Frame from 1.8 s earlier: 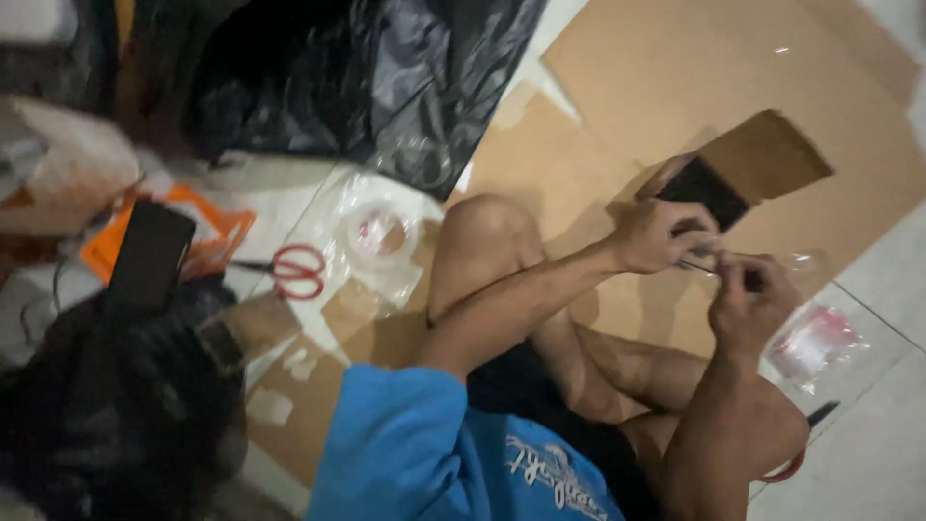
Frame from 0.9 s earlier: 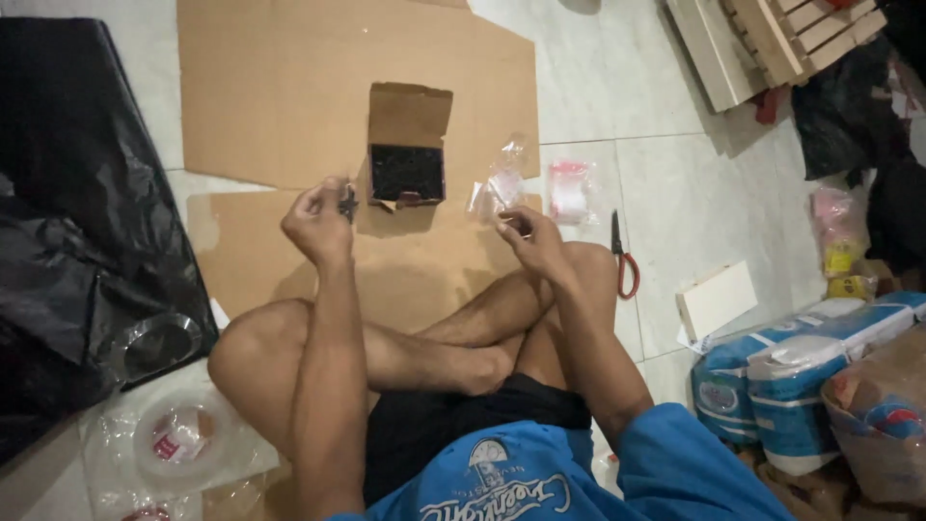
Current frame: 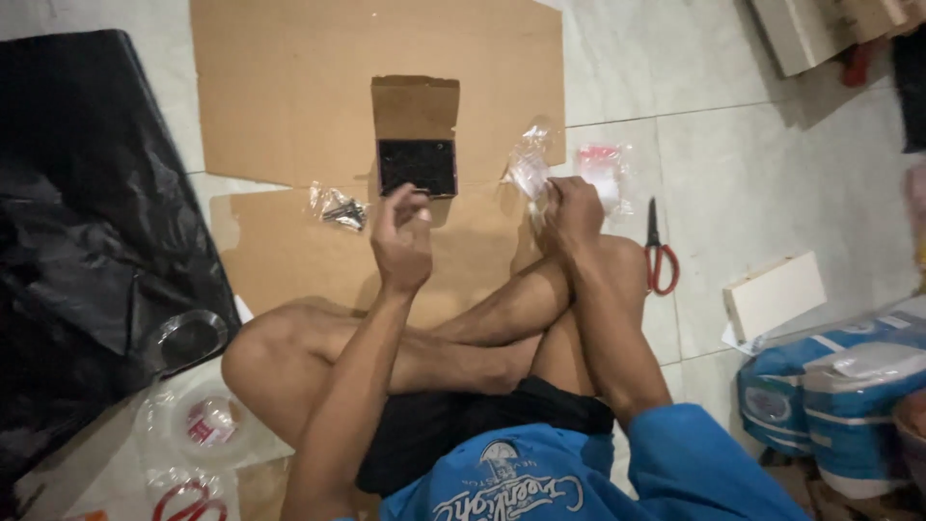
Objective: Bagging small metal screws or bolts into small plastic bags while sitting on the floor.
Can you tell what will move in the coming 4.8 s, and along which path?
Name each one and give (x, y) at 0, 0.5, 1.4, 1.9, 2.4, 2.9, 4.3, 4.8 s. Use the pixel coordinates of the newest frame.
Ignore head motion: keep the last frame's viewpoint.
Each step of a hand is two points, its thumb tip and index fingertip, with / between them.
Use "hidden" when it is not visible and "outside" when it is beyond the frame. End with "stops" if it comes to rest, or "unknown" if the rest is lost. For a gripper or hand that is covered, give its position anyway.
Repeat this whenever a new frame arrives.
small clear zip bag: (540, 198) (502, 241) (516, 254) (509, 251) (509, 251) (469, 262) stops
left hand: (424, 212)/(412, 187) (485, 253)/(480, 245) (474, 257)/(468, 237) (478, 261)/(478, 259) (461, 240)/(457, 236) (471, 259)/(464, 261) (475, 259)/(446, 237) (468, 262)/(447, 239)
right hand: (547, 182)/(548, 183) (524, 220)/(516, 222) (531, 227)/(519, 241) (523, 233)/(513, 244) (506, 246)/(510, 238) (470, 280)/(482, 256) (468, 292)/(483, 263) (478, 272)/(484, 263)

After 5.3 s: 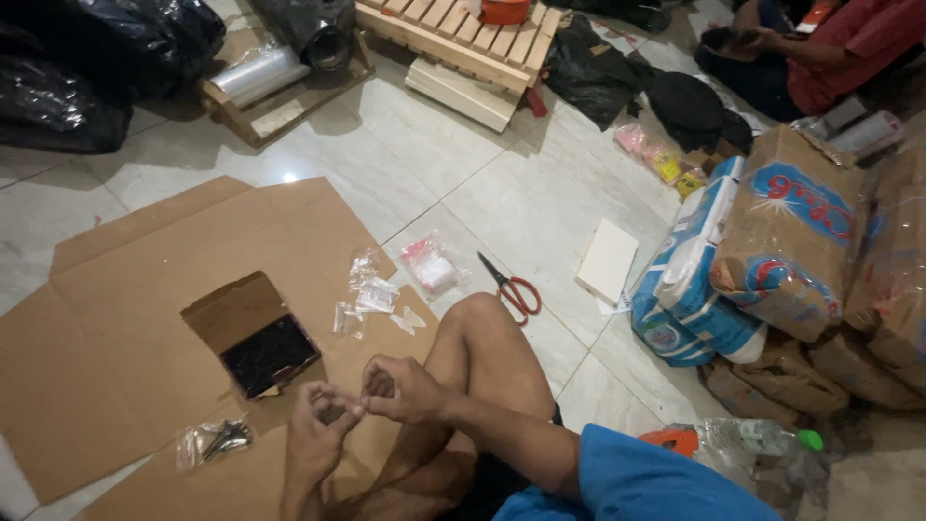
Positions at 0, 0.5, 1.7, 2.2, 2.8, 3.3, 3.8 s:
small clear zip bag: (354, 401) (334, 395) (357, 398) (329, 391) (205, 429) (206, 439) (231, 428)
left hand: (363, 407)/(334, 395) (335, 391)/(313, 390) (359, 403)/(351, 388) (336, 380)/(323, 386) (231, 390)/(215, 404) (227, 401)/(212, 415) (235, 402)/(228, 417)
right hand: (359, 406)/(367, 389) (335, 392)/(335, 392) (355, 408)/(348, 401) (327, 385)/(319, 380) (287, 346)/(284, 339) (295, 357)/(286, 345) (252, 411)/(234, 412)

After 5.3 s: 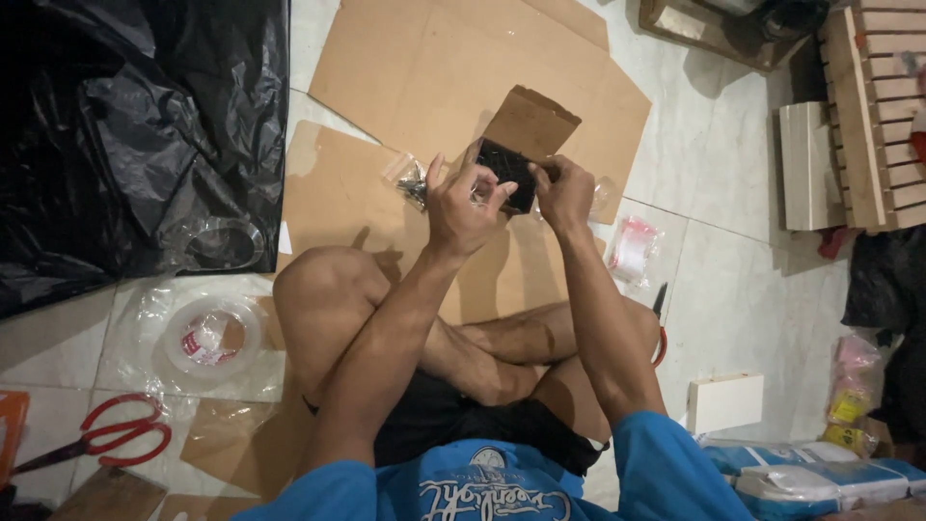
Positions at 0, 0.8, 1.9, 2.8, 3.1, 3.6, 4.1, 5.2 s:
small clear zip bag: (480, 192) (489, 196) (500, 203) (473, 187) (476, 189) (506, 203) (505, 207) (495, 203)
small black screw: hidden (552, 165) (513, 205) hidden hidden hidden hidden hidden
left hand: (519, 186)/(494, 187) (527, 192)/(498, 194) (527, 194)/(501, 196) (510, 175)/(483, 170) (511, 177)/(486, 173) (527, 200)/(511, 189) (527, 201)/(510, 198) (525, 195)/(510, 174)
right hand: (532, 167)/(536, 164) (559, 177)/(559, 170) (532, 212)/(521, 206) (518, 192)/(517, 184) (541, 184)/(537, 175) (541, 213)/(535, 205) (533, 208)/(532, 200) (553, 209)/(547, 196)

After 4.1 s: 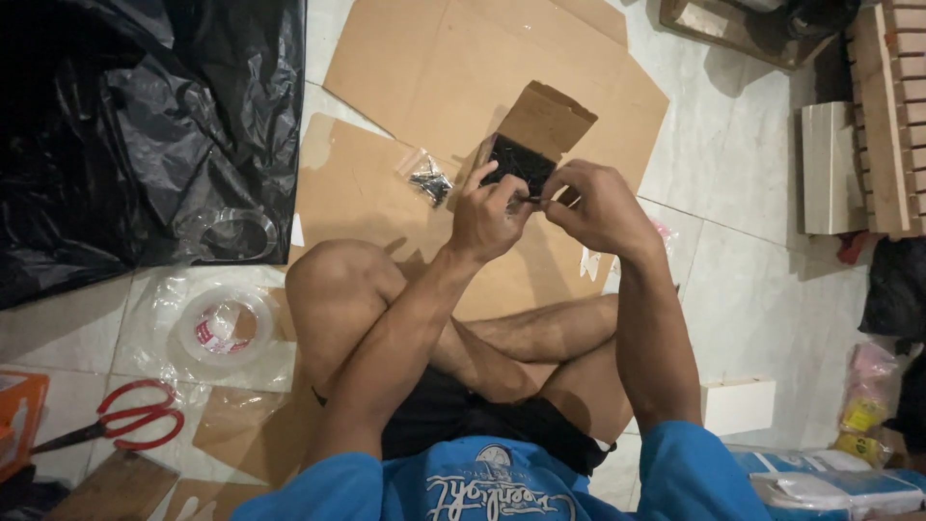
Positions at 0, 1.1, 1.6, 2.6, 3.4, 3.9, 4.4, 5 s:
small clear zip bag: (517, 205) (506, 202) (492, 215) (519, 213) (377, 160) (402, 160) (415, 163) (493, 198)
pinch of small black screws: (537, 200) (555, 206) (570, 209) hidden hidden hidden hidden hidden
left hand: (538, 201)/(522, 197) (537, 194)/(523, 173) (467, 160)/(498, 152) (533, 219)/(538, 186) (407, 130)/(381, 119) (431, 134)/(406, 123) (446, 140)/(422, 126) (523, 188)/(509, 158)
right hand: (544, 208)/(544, 199) (565, 210)/(559, 197) (579, 209)/(584, 197) (527, 225)/(517, 214) (518, 197)/(511, 199) (523, 176)/(524, 174) (534, 170)/(532, 171) (531, 214)/(541, 204)

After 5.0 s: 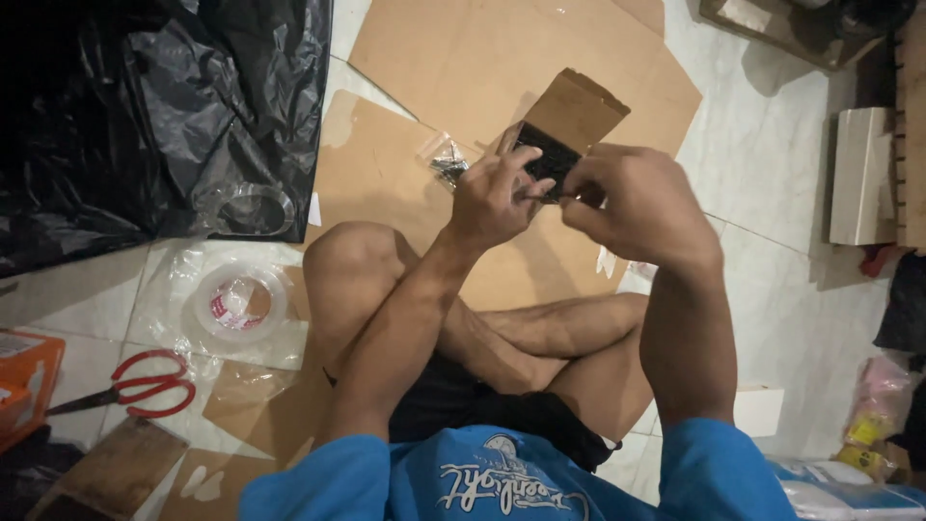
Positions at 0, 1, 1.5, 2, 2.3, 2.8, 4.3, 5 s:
small clear zip bag: (524, 188) (507, 177) (506, 174) (513, 178) (521, 183) (524, 182) (525, 190) (549, 210)
pinch of small black screws: hidden hidden hidden (590, 158) (570, 162) (529, 187) hidden hidden
left hand: (556, 180)/(544, 147) (538, 168)/(518, 138) (539, 168)/(519, 137) (545, 171)/(530, 141) (549, 175)/(537, 147) (551, 178)/(538, 141) (544, 175)/(536, 146) (550, 203)/(552, 190)
right hand: (563, 208)/(574, 197) (566, 157)/(571, 142) (571, 161)/(568, 155) (603, 153)/(606, 142) (573, 166)/(580, 151) (528, 194)/(536, 186) (533, 188)/(537, 162) (584, 198)/(577, 169)

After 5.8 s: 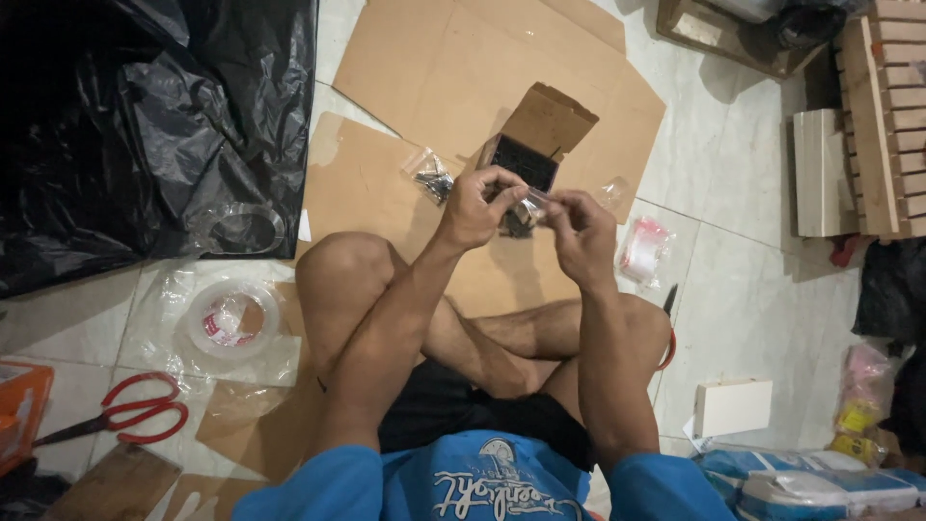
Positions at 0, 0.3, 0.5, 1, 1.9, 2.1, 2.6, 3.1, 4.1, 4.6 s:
small clear zip bag of screws: (430, 175) (430, 175) (430, 175) (430, 175) (430, 175) (430, 175) (414, 157) (421, 154) (441, 153) (428, 166)
small clear zip bag: (527, 211) (523, 211) (524, 223) (517, 215) (523, 216) (524, 211) (346, 130) (348, 129) stops
left hand: (525, 187)/(527, 185) (523, 190)/(527, 191) (536, 207)/(539, 203) (529, 204)/(530, 205) (522, 194)/(525, 197) (530, 200)/(529, 187) (306, 123)/(328, 120) (307, 120)/(331, 111) (314, 117)/(341, 110) (313, 117)/(342, 108)
right hand: (547, 202)/(545, 200) (543, 197)/(542, 203) (541, 206)/(540, 207) (540, 205)/(537, 204) (542, 205)/(544, 212) (535, 197)/(538, 205) (418, 159)/(417, 134) (420, 151)/(432, 154) (450, 118)/(464, 124) (434, 133)/(450, 140)

